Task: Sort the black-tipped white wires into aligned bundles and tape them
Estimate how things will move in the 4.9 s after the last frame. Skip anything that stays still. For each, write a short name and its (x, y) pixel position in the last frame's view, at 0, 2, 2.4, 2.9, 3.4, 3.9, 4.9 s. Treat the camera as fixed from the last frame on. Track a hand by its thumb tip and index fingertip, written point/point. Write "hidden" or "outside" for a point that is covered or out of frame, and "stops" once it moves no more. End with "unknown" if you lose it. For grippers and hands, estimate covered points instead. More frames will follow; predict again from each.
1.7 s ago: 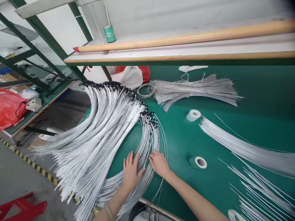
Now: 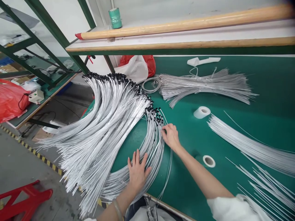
bundle of black-tipped white wires: (147, 157) (147, 157) (144, 163) (146, 159) (153, 162) (152, 175) (104, 192)
left hand: (148, 165)/(147, 153) (153, 171)/(139, 152) (150, 178)/(144, 155) (140, 170)/(144, 162) (144, 185)/(146, 172) (120, 198)/(140, 181) unknown
right hand: (162, 131)/(161, 131) (173, 151)/(177, 151) (149, 161)/(152, 159) (154, 157)/(153, 155) (150, 153)/(151, 152) (157, 152)/(162, 160) (168, 159)/(155, 164)

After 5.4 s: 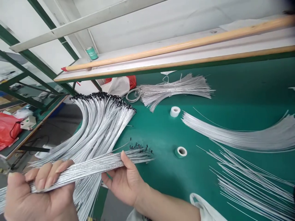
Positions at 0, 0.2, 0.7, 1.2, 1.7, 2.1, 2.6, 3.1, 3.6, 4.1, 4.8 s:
bundle of black-tipped white wires: (81, 171) (76, 171) (66, 173) (59, 171) (61, 172) (57, 167) (43, 187) (59, 186) (58, 182) (64, 169) (129, 155)
right hand: (122, 151)/(112, 155) (118, 189)/(112, 181) (139, 161)/(140, 147) (132, 164)/(130, 149) (114, 187)/(117, 148) (116, 171)/(113, 150) (119, 170)/(113, 171) (125, 173)/(115, 162) (128, 171)/(120, 164) (128, 168)/(128, 169) (146, 139)/(147, 140)

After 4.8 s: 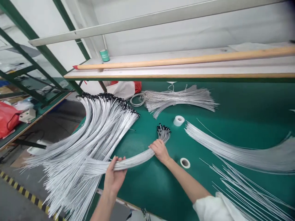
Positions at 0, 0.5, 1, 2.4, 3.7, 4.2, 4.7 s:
bundle of black-tipped white wires: (131, 161) (147, 166) (150, 154) (153, 148) (151, 150) stops
small bunch of black-tipped white wires: hidden hidden hidden (163, 149) (162, 155) (163, 159) (163, 161)
left hand: (116, 158)/(116, 158) (141, 170)/(141, 183) (161, 140)/(160, 148) (163, 144)/(162, 145) (161, 143)/(161, 144) stops
right hand: (150, 145)/(150, 147) (152, 153)/(153, 157) (150, 149)/(149, 150) (166, 139)/(167, 141) (168, 138)/(166, 141) (167, 140)/(170, 142) (170, 142)/(173, 143)

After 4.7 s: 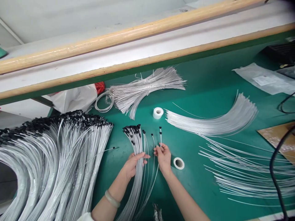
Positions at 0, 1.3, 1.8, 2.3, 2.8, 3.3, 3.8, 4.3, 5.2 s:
right hand: (157, 145)/(159, 143) (143, 145)/(144, 147) (146, 146)/(148, 147) (152, 145)/(155, 141) (147, 142)/(147, 144) (151, 143)/(152, 143) (146, 141)/(145, 142) (150, 141)/(148, 144) (142, 143)/(142, 146)

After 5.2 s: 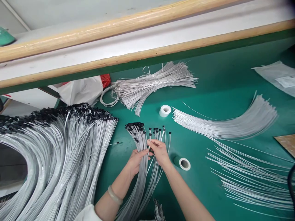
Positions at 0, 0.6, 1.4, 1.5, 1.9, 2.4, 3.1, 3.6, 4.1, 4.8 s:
right hand: (147, 140)/(147, 143) (152, 140)/(150, 143) (154, 142)/(159, 132) (149, 144)/(148, 136) (146, 144)/(146, 145) (148, 145)/(146, 144) (148, 146)/(150, 147) (150, 143)/(149, 145) (152, 140)/(152, 140) (145, 142)/(146, 139)

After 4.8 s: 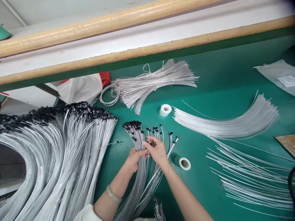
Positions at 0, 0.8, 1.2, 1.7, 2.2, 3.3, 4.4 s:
left hand: (149, 150)/(147, 149) (146, 145)/(146, 147) (147, 145)/(147, 146) (147, 145)/(147, 146) (145, 144)/(144, 145) (147, 145)/(146, 145) (151, 149)/(147, 147)
right hand: (146, 142)/(147, 138) (153, 140)/(152, 141) (145, 138)/(145, 135) (147, 138)/(148, 138) (153, 136)/(153, 139) (144, 139)/(148, 132) (151, 137)/(150, 137)

